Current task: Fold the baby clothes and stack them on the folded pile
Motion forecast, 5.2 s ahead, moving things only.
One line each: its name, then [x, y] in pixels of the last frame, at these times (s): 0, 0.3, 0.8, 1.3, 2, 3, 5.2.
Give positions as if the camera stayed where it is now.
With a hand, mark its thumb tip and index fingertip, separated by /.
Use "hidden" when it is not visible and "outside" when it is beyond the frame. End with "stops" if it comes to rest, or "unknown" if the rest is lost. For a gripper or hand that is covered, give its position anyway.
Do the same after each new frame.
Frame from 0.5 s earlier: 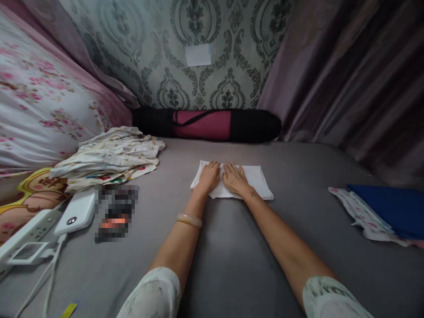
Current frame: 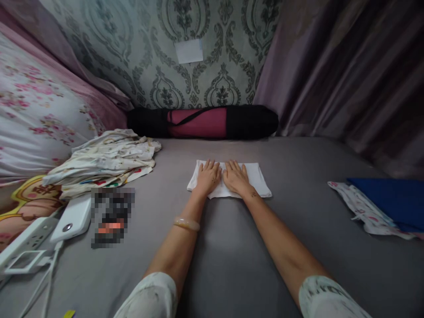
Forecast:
plain white folded garment: [228, 179] [228, 179] [228, 179] [228, 179] [228, 179] [229, 181] [407, 198]
left hand: [220, 170]/[219, 164] [221, 173]/[219, 166] [214, 170]/[209, 164] [211, 170]/[204, 165] [225, 186]/[221, 175] [215, 179]/[215, 174] [353, 172]/[349, 172]
right hand: [225, 172]/[225, 163] [227, 172]/[228, 165] [236, 170]/[239, 163] [242, 169]/[246, 165] [233, 187]/[231, 175] [238, 185]/[234, 174] unknown

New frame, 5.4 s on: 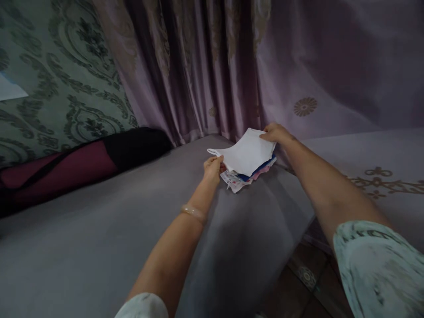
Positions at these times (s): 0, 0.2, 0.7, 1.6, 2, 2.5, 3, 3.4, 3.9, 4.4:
plain white folded garment: [246, 154] [250, 150] [248, 155] [182, 183] stops

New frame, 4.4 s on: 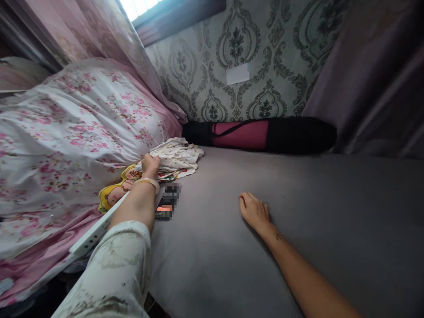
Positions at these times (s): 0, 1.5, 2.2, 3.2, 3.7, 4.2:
printed long-sleeved baby shirt: [174, 154] hidden [263, 201] [257, 208] [254, 203] [271, 201]
right hand: [243, 200]/[240, 201] [244, 199]/[239, 199] [264, 183]/[263, 163] [254, 217]/[246, 215] [266, 204]/[257, 202] [307, 178]/[297, 174]

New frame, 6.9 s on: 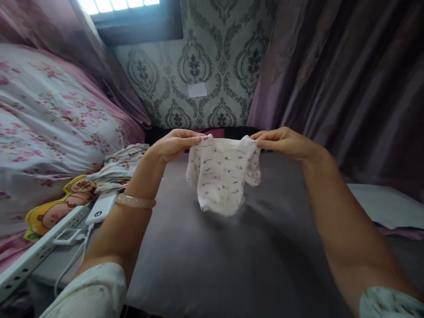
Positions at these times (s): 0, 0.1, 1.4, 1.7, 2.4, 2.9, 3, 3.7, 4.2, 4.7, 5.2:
printed long-sleeved baby shirt: [223, 173] [225, 162] [229, 161] [229, 162] [218, 209] [220, 200] [220, 197] [221, 193] [220, 191] [224, 190] [224, 190]
left hand: [202, 138]/[201, 141] [203, 142]/[202, 145] [199, 126]/[201, 128] [194, 133]/[196, 130] [197, 168]/[198, 170] unknown
right hand: [255, 141]/[255, 146] [256, 141]/[256, 145] [259, 127]/[257, 134] [261, 134]/[258, 138] [246, 170]/[245, 173] [240, 175]/[242, 176] [240, 173]/[241, 174] [235, 168]/[237, 171] [233, 166]/[233, 168] [229, 173]/[227, 172] [233, 174]/[232, 169]

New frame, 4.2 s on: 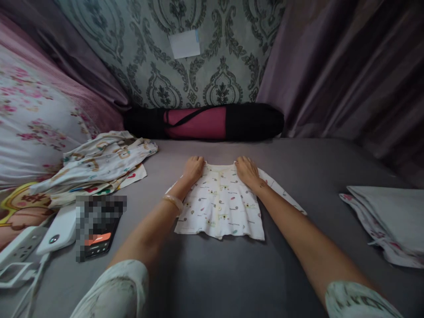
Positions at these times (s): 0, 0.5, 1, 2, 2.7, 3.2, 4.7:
left hand: [204, 162]/[203, 163] [215, 173]/[216, 169] [224, 183]/[223, 173] [264, 224]/[260, 216] [263, 221]/[259, 218] [268, 223]/[262, 225] [178, 206]/[176, 202]
right hand: [237, 162]/[237, 164] [231, 174]/[230, 170] [238, 176]/[236, 167] [318, 187]/[303, 179] [304, 187]/[303, 188] [307, 183]/[305, 181] [236, 172]/[236, 170]

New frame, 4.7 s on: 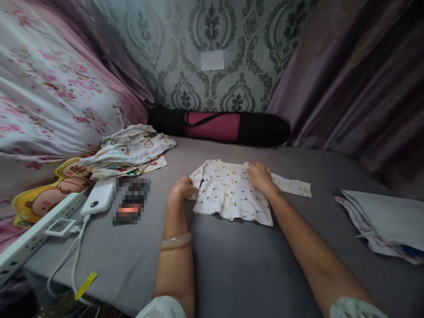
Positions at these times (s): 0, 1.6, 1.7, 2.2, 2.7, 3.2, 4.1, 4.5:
left hand: [195, 192]/[193, 189] [172, 159]/[171, 164] [173, 162]/[170, 169] [173, 163]/[169, 164] [196, 190]/[193, 195] [203, 201]/[198, 206] [193, 203]/[190, 203] [236, 223]/[227, 216]
right hand: [247, 169]/[246, 168] [205, 171]/[206, 164] stops

